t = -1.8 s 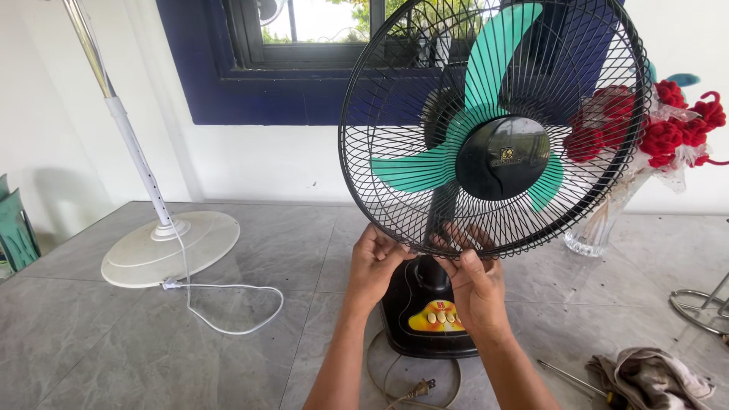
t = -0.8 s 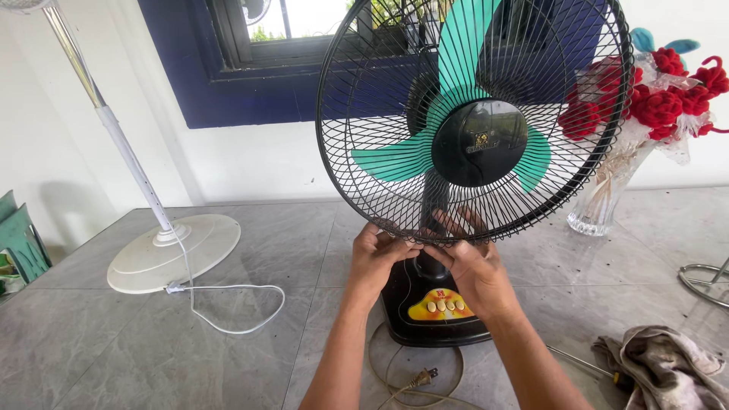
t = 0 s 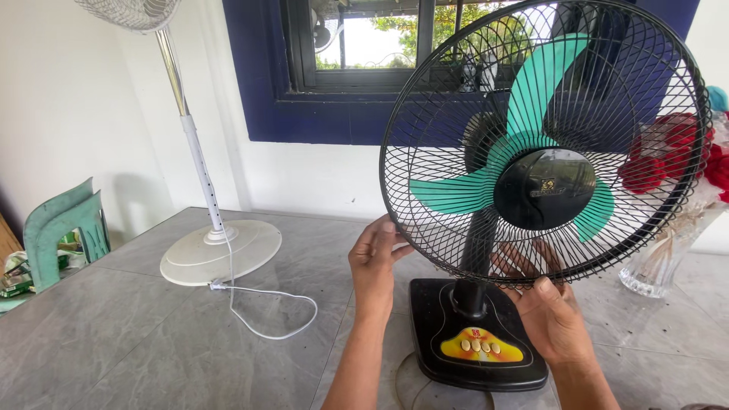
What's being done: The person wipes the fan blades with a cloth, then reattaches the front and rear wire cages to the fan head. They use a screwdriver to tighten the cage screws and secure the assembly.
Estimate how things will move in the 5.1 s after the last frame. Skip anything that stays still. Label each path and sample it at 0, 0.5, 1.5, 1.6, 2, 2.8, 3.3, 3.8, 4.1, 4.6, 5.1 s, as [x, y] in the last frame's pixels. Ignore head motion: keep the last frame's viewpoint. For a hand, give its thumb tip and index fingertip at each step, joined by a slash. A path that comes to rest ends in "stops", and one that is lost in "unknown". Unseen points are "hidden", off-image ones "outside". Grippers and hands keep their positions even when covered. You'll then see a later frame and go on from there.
black desk fan with green blades: [530, 199] [520, 204] [517, 202] [514, 201] [510, 199] [507, 199] [505, 199] [508, 196] [507, 194] [505, 202] [505, 202]
yellow and black screwdriver: outside outside outside outside outside outside outside outside outside outside [570, 359]
left hand: [390, 224]/[396, 212] [410, 155]/[398, 119] [421, 164]/[388, 111] [421, 162]/[390, 109] [420, 161]/[389, 112] [417, 164]/[396, 125] [415, 162]/[399, 136] [413, 161]/[394, 132] [408, 163]/[391, 134] [407, 168]/[390, 141] [404, 165]/[390, 140]
right hand: [538, 279]/[525, 248] [530, 281]/[527, 250] [600, 270]/[558, 233] [642, 265]/[588, 223] [612, 244]/[609, 213] [663, 239]/[636, 219] [621, 247]/[612, 228] [615, 249]/[609, 221] [604, 272]/[593, 250] outside [552, 353]/[541, 338]

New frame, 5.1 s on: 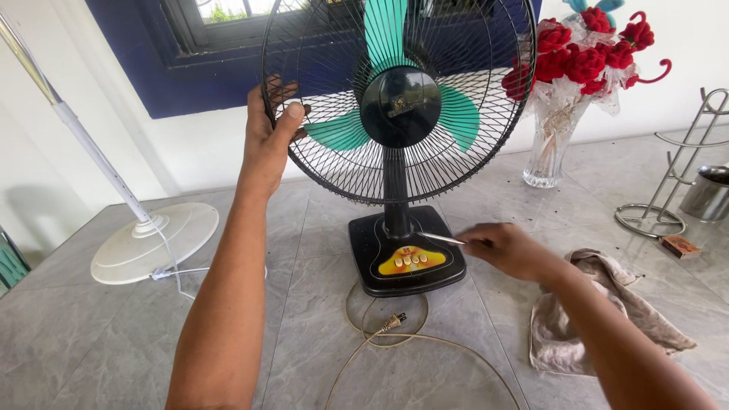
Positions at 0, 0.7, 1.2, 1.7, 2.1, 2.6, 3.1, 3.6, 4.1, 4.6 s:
black desk fan with green blades: [400, 123] [389, 120] [386, 116] [387, 115] [389, 119] [389, 121] [391, 120] [391, 120] [397, 120] [398, 118]
yellow and black screwdriver: [469, 244] [427, 216] [437, 215] [435, 211] [427, 211] [418, 214] [413, 216] [414, 215] [407, 214] [399, 216]
left hand: [296, 104]/[282, 83] [289, 94]/[289, 73] [290, 85]/[295, 68] [290, 87]/[294, 68] [287, 92]/[293, 72] [284, 95]/[289, 76] [284, 94]/[287, 75] [285, 95]/[288, 76] [288, 98]/[283, 75] [292, 98]/[284, 78]
right hand: [466, 248]/[458, 239] [410, 226]/[410, 224] [409, 224]/[411, 224] [410, 220]/[411, 219] [409, 219]/[411, 216] [407, 221]/[410, 218] [408, 222]/[410, 219] [410, 220]/[412, 219] [406, 216]/[407, 210] [404, 215]/[405, 210]

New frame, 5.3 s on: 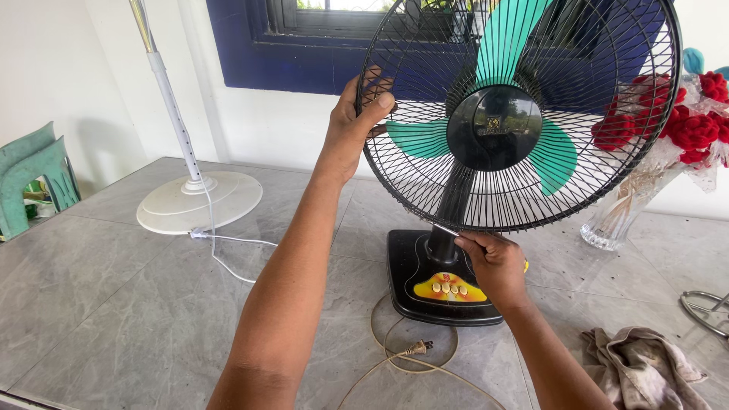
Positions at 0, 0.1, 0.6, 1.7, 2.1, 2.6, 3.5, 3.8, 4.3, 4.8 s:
right hand: [459, 241]/[461, 234] [460, 240]/[462, 233] [461, 246]/[466, 243] [461, 246]/[462, 241] [459, 245]/[461, 244] [462, 245]/[463, 243] [456, 254]/[462, 247] [465, 245]/[468, 238] [463, 267]/[456, 253] [469, 263]/[472, 246]

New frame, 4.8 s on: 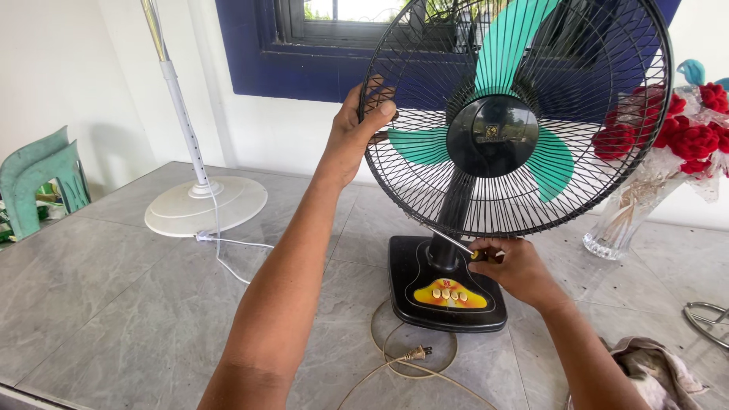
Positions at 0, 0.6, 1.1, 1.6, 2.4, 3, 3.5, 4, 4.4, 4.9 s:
yellow and black screwdriver: [476, 254] [482, 254] [473, 273] [483, 262] stops
right hand: [470, 268]/[473, 251] [501, 265]/[501, 258] [494, 287]/[490, 277] [506, 276]/[500, 266] [498, 278]/[496, 268] stops

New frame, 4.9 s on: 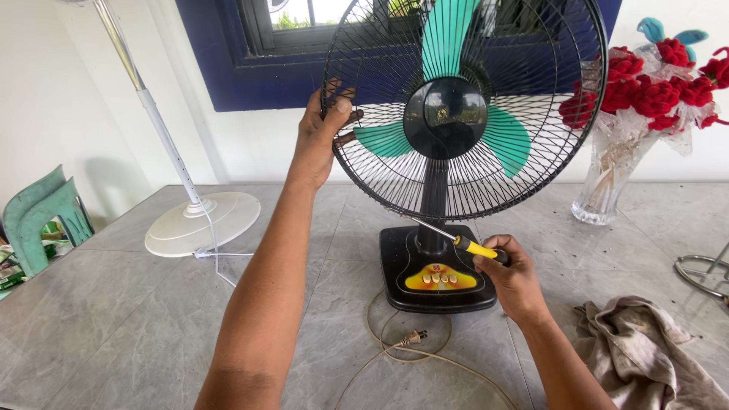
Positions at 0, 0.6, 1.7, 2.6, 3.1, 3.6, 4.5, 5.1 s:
right hand: [480, 256]/[482, 248] [479, 257]/[478, 248] [491, 244]/[480, 250] [493, 242]/[478, 248] [495, 241]/[477, 253] [488, 253]/[483, 250] [498, 249]/[485, 246] [494, 246]/[483, 249]

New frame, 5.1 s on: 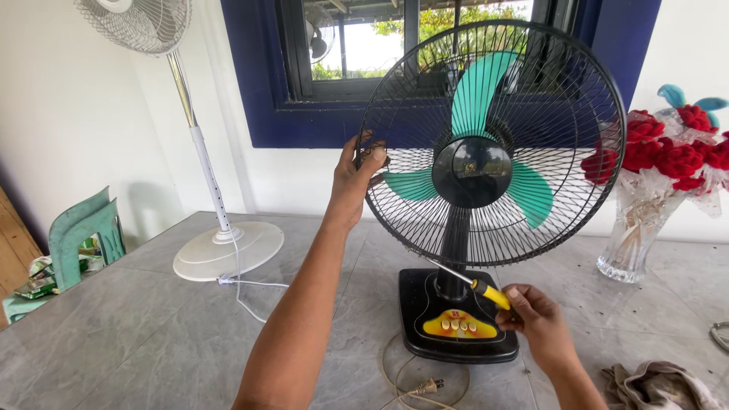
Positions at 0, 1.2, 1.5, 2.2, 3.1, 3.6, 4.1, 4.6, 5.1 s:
yellow and black screwdriver: [480, 287] [481, 281] [478, 282] [474, 286] [473, 286] [477, 286] [479, 290] [477, 311] [503, 372]
right hand: [514, 290]/[503, 292] [513, 291]/[506, 292] [514, 293]/[502, 291] [509, 287]/[495, 293] [502, 292]/[494, 299] [500, 294]/[495, 293] [498, 294]/[493, 299] [487, 319]/[486, 320] [514, 375]/[514, 369]

